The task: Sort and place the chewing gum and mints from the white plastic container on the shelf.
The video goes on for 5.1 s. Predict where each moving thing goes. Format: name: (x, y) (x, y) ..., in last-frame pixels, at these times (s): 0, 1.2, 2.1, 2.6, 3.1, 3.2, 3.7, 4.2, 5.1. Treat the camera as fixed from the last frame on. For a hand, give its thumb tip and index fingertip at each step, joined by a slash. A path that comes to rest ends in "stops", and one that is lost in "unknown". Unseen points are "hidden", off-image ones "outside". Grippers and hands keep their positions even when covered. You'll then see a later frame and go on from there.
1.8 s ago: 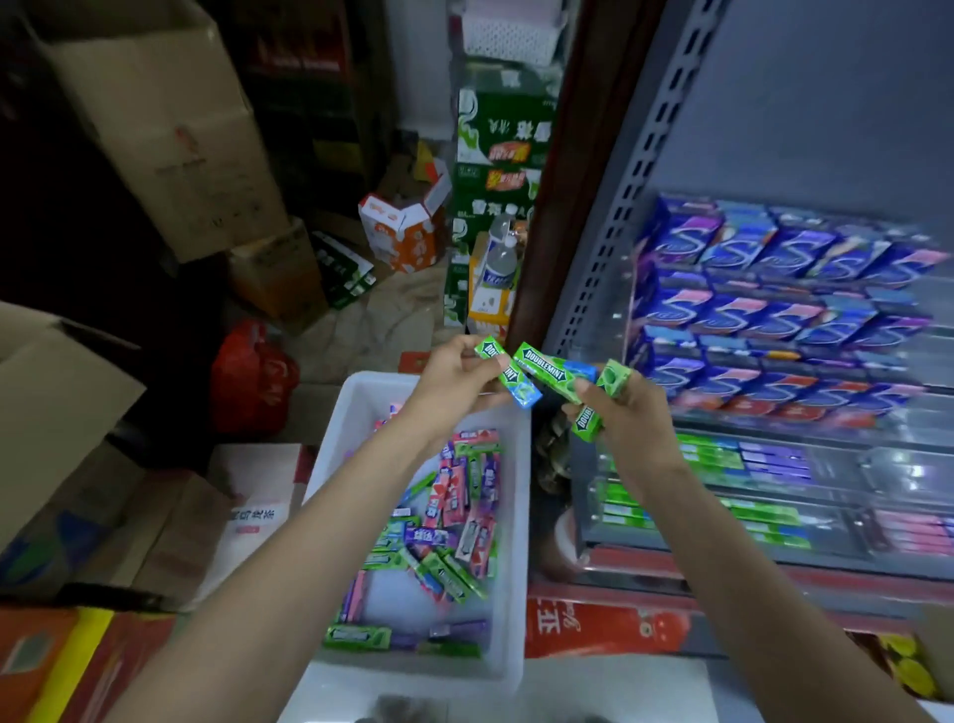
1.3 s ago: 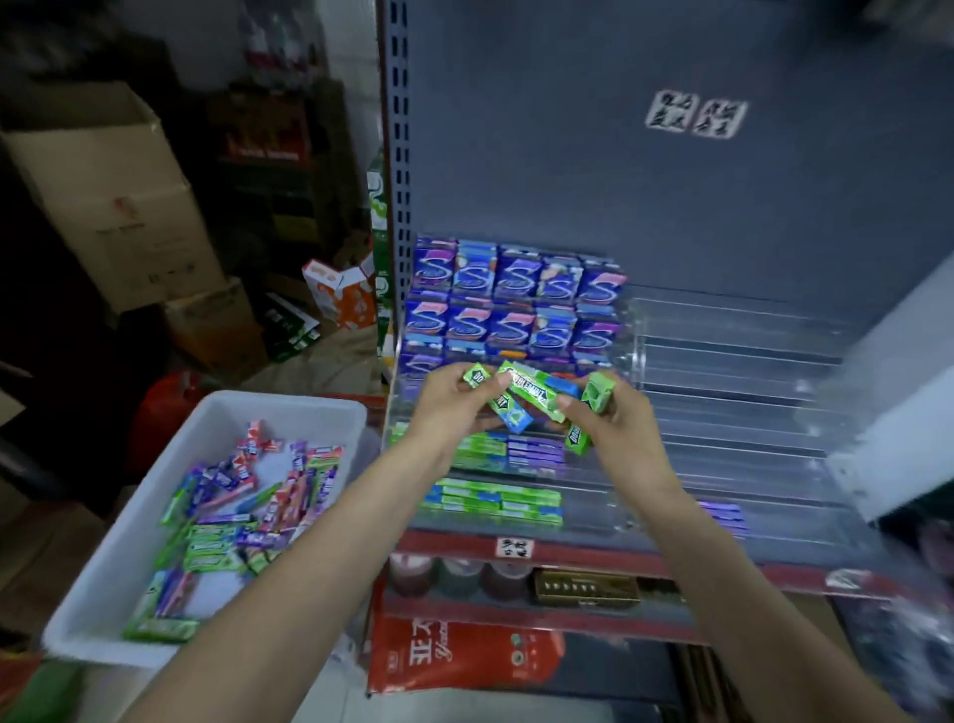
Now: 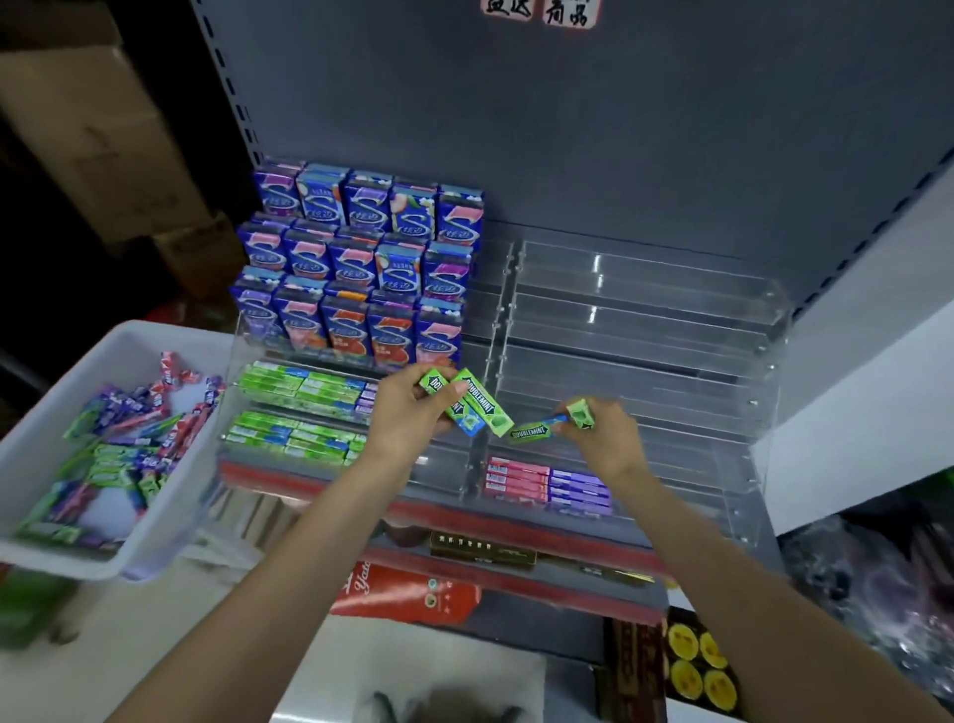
green and blue Doublemint gum pack: (452, 402) (435, 387) (442, 380) (441, 387) (448, 382) (456, 383) (474, 374) (472, 375) (548, 385)
green and blue Doublemint gum pack: (538, 428) (522, 441) stops
green Doublemint gum pack: (580, 414) (572, 420) (540, 415) (513, 430) (520, 426) stops
green Doublemint gum pack: (483, 402) (467, 390) (473, 383) (472, 389) (481, 385) (489, 385) (553, 395) (524, 421) (526, 418)
left hand: (462, 382)/(462, 377) (448, 366)/(448, 357) (454, 360)/(454, 353) (453, 367)/(453, 360) (461, 364)/(459, 357) (469, 365)/(467, 358) (470, 361)/(483, 350) (466, 366)/(470, 347) (494, 378)/(489, 354)
right hand: (552, 424)/(553, 415) (578, 389)/(557, 397) (564, 419)/(557, 407) (540, 427)/(537, 423) (539, 414)/(538, 412) (537, 394)/(528, 393) (576, 404)/(569, 393) (556, 420)/(539, 404) (573, 396)/(570, 385)

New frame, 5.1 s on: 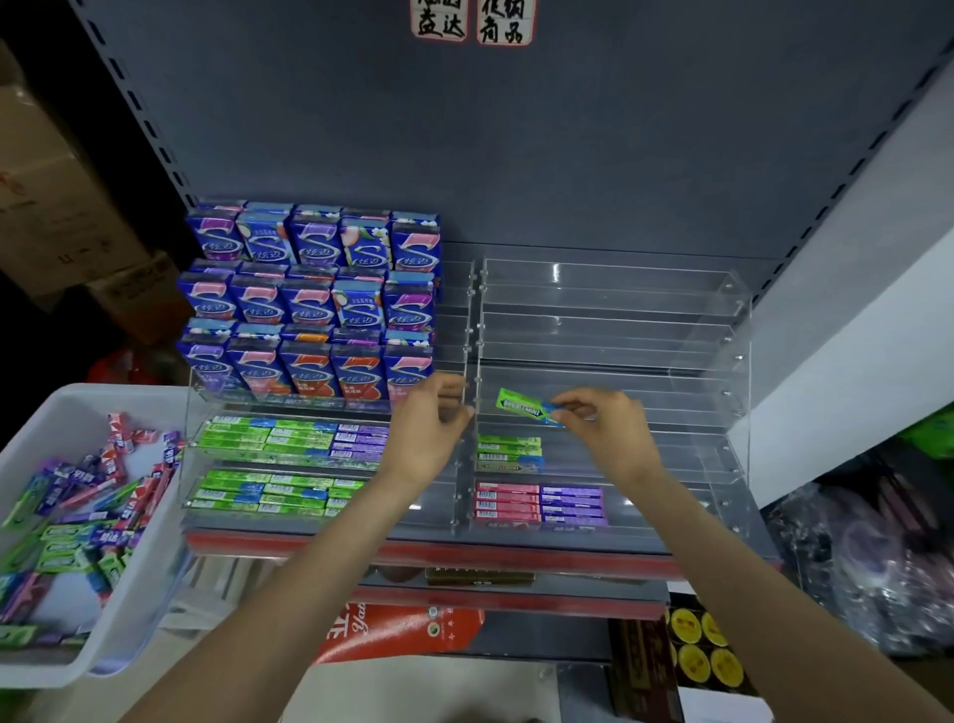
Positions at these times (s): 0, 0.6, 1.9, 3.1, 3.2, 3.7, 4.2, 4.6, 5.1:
green and blue Doublemint gum pack: (528, 405) (512, 434) (525, 434) stops
pink Extra gum pack: hidden hidden hidden hidden hidden hidden (131, 480) (71, 431) (86, 389)
pink Extra gum pack: hidden hidden hidden hidden hidden hidden (130, 473) (54, 450) (92, 397)
pink Extra gum pack: hidden hidden hidden hidden hidden hidden (60, 471) (11, 456) (80, 399)
left hand: (472, 406)/(464, 381) (464, 432)/(460, 383) (339, 448)/(340, 418) (103, 472)/(129, 452) (98, 473)/(127, 453) (113, 468)/(142, 451) (77, 464)/(52, 470) (21, 425)/(16, 436) (99, 406)/(90, 393)
right hand: (553, 413)/(549, 402) (547, 434)/(535, 424) (392, 435)/(388, 406) (184, 461)/(189, 431) (189, 458)/(188, 439) (155, 466)/(171, 459) (130, 491)/(136, 490) (61, 431)/(80, 425) (97, 379)/(98, 372)

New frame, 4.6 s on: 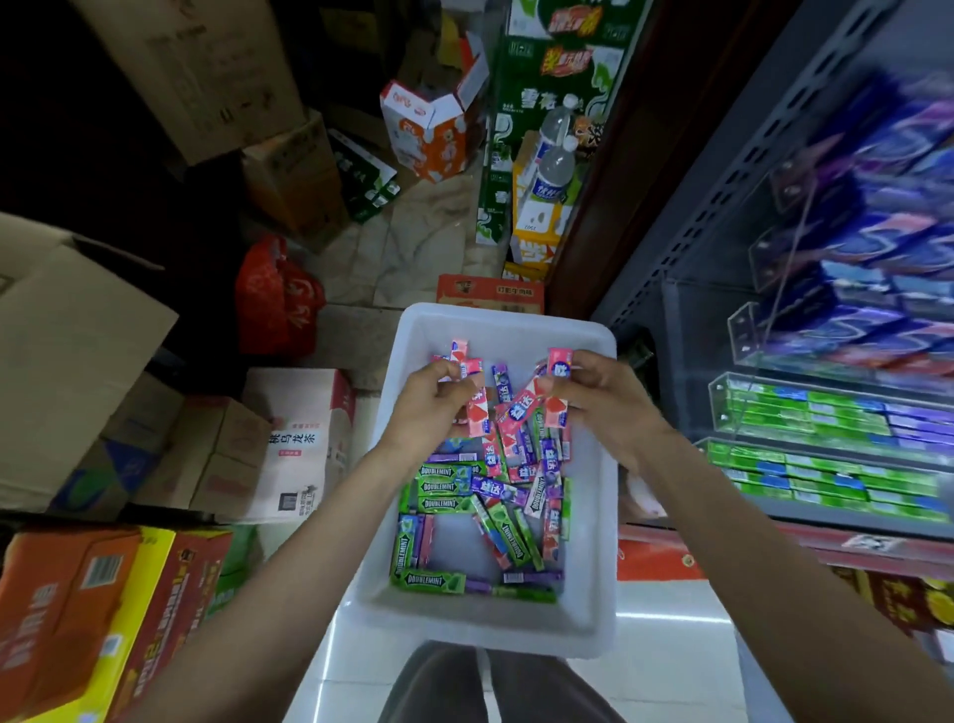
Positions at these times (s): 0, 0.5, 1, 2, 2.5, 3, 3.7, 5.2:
pink Extra gum pack: (558, 388) (879, 386) outside outside outside outside stops
pink Extra gum pack: (522, 405) (816, 387) outside outside outside outside outside outside
pink Extra gum pack: (477, 410) (780, 385) outside outside outside outside outside outside
left hand: (481, 372)/(471, 384) (805, 396)/(813, 381) outside outside outside outside outside outside
right hand: (538, 385)/(537, 375) (846, 366)/(830, 353) outside outside outside outside outside outside

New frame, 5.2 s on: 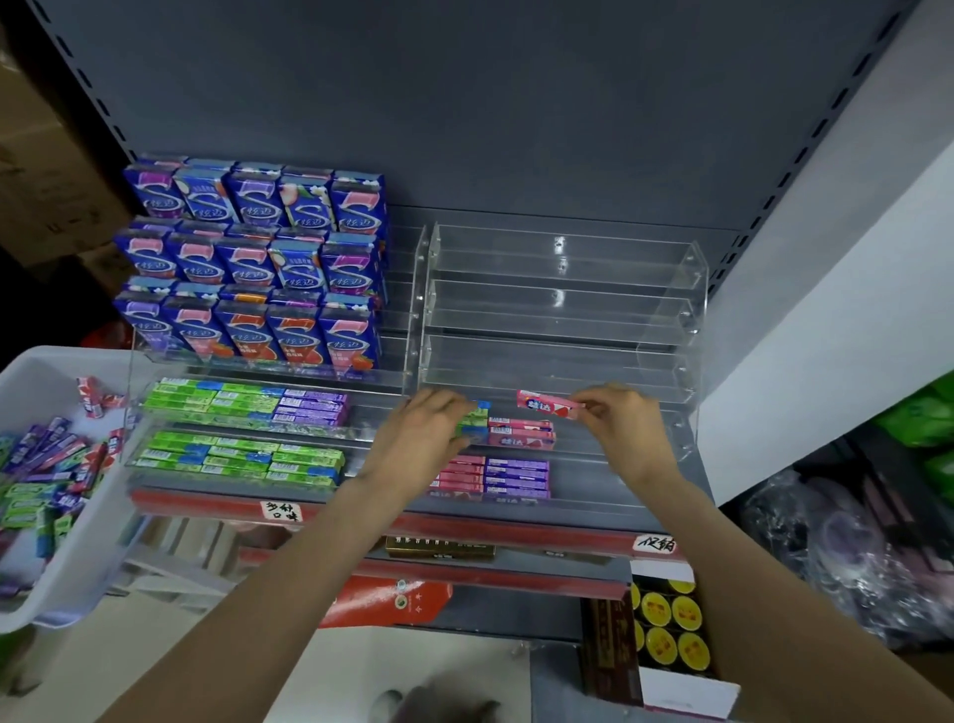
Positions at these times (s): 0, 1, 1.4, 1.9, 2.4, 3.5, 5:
pink Extra gum pack: (549, 404) (519, 414) stops
left hand: (470, 432)/(480, 389) (486, 433)/(499, 397) (494, 431)/(504, 400) (502, 432)/(501, 399) (502, 432)/(503, 395) (498, 429)/(507, 400) (503, 429)/(514, 394)
right hand: (575, 411)/(570, 398) (559, 416)/(547, 409) (562, 409)/(553, 407) (552, 418)/(556, 416) (549, 423)/(548, 415) (541, 438)/(535, 411) (534, 440)/(531, 409)

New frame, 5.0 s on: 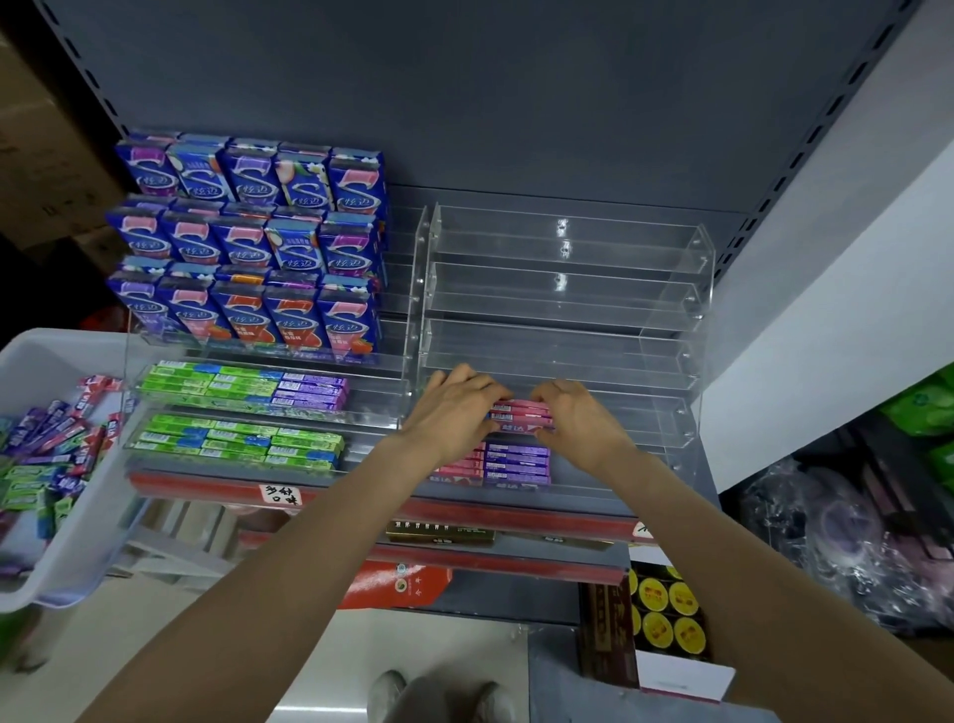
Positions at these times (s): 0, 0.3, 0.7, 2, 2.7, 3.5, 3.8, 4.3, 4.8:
left hand: (504, 415)/(515, 379) (495, 414)/(513, 378) (481, 412)/(498, 378) (483, 411)/(500, 378) (478, 413)/(491, 376) (463, 389)/(469, 360) (275, 401)/(284, 388) outside (83, 457)/(86, 415)
right hand: (536, 426)/(532, 395) (540, 424)/(538, 392) (535, 422)/(525, 385) (523, 422)/(523, 387) (517, 419)/(516, 382) (504, 398)/(504, 369) (337, 397)/(333, 378) (12, 439)/(21, 427) (94, 452)/(105, 402)

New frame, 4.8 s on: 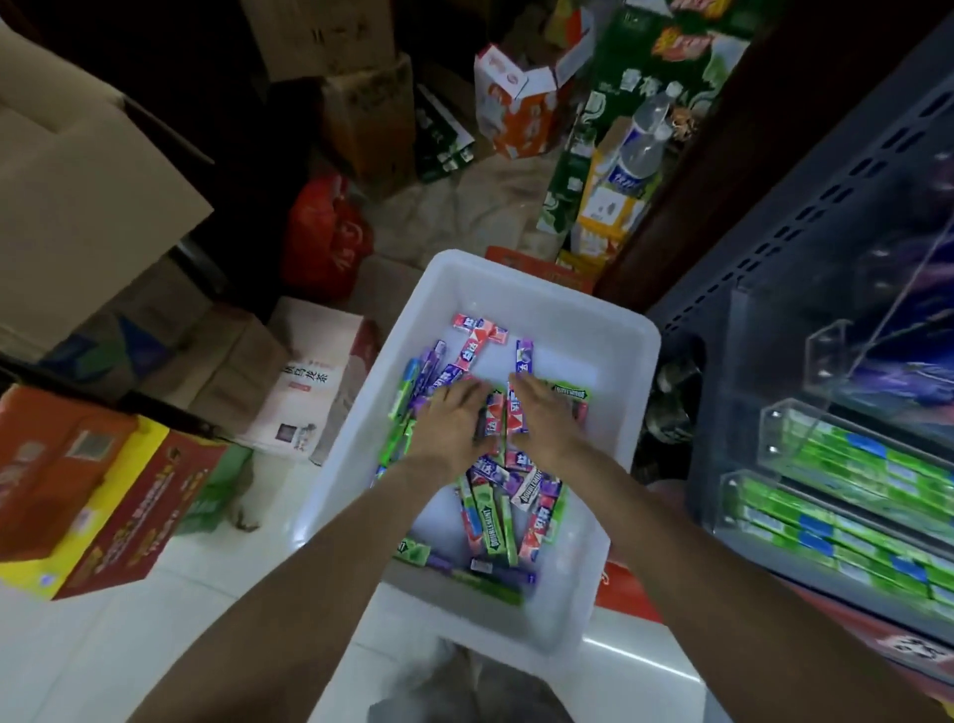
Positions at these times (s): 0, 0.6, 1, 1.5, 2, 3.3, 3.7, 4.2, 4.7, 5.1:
pink Extra gum pack: (516, 413) (518, 410) (513, 391) (487, 378) (478, 383) outside outside outside outside outside
pink Extra gum pack: (493, 417) (492, 401) (498, 397) (469, 376) (457, 387) outside outside outside outside outside
bunch of purple gum packs: hidden hidden (524, 396) (520, 371) (518, 370) outside outside outside outside outside
left hand: (498, 437)/(488, 377) (493, 428)/(494, 378) (513, 406)/(492, 376) (486, 376)/(472, 369) (479, 381)/(467, 377) outside outside outside outside outside
right hand: (510, 434)/(513, 367) (518, 426)/(520, 385) (515, 416)/(522, 383) (522, 366)/(527, 358) (511, 366)/(519, 370) outside outside outside outside outside

